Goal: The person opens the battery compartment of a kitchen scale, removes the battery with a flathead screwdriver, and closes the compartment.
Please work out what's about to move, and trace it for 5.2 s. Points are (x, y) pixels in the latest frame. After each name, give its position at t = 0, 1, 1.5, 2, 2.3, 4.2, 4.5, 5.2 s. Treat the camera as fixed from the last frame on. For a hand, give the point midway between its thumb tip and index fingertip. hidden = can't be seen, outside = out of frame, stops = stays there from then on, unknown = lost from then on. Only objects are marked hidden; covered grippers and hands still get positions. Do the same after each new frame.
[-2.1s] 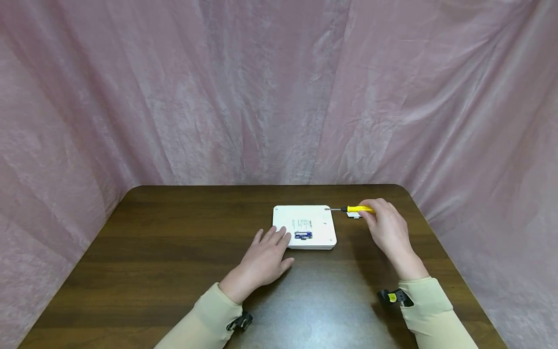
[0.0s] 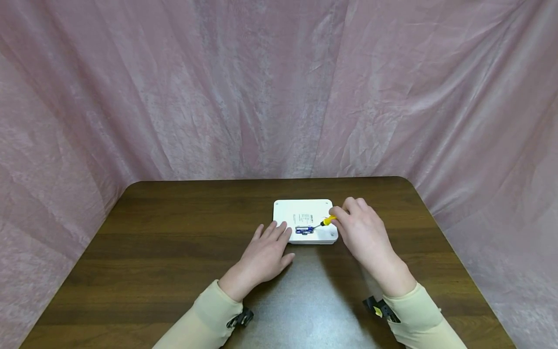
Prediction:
right hand: (330, 219) (339, 222) (341, 221) (342, 216) (338, 220) stops

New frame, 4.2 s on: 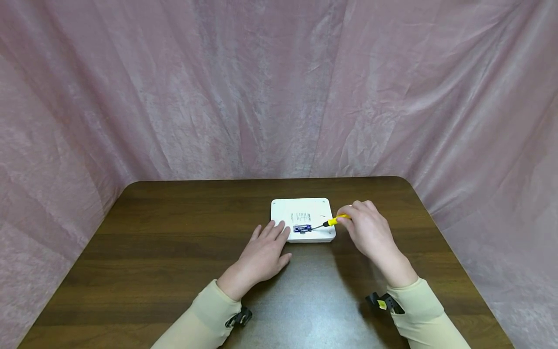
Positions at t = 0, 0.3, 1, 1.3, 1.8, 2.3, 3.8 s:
yellow-handled flathead screwdriver: (331, 222) (332, 222) (328, 222) (332, 222) (333, 223) (336, 227) (356, 220)
right hand: (335, 219) (336, 218) (332, 220) (336, 219) (337, 220) (343, 227) (363, 224)

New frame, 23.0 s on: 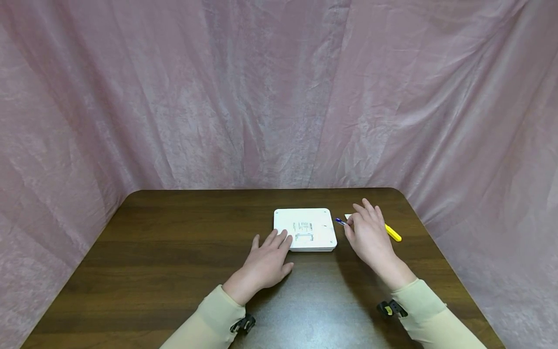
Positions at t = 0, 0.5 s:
small blue battery: (343, 223) (360, 223)
right hand: (346, 226) (363, 227)

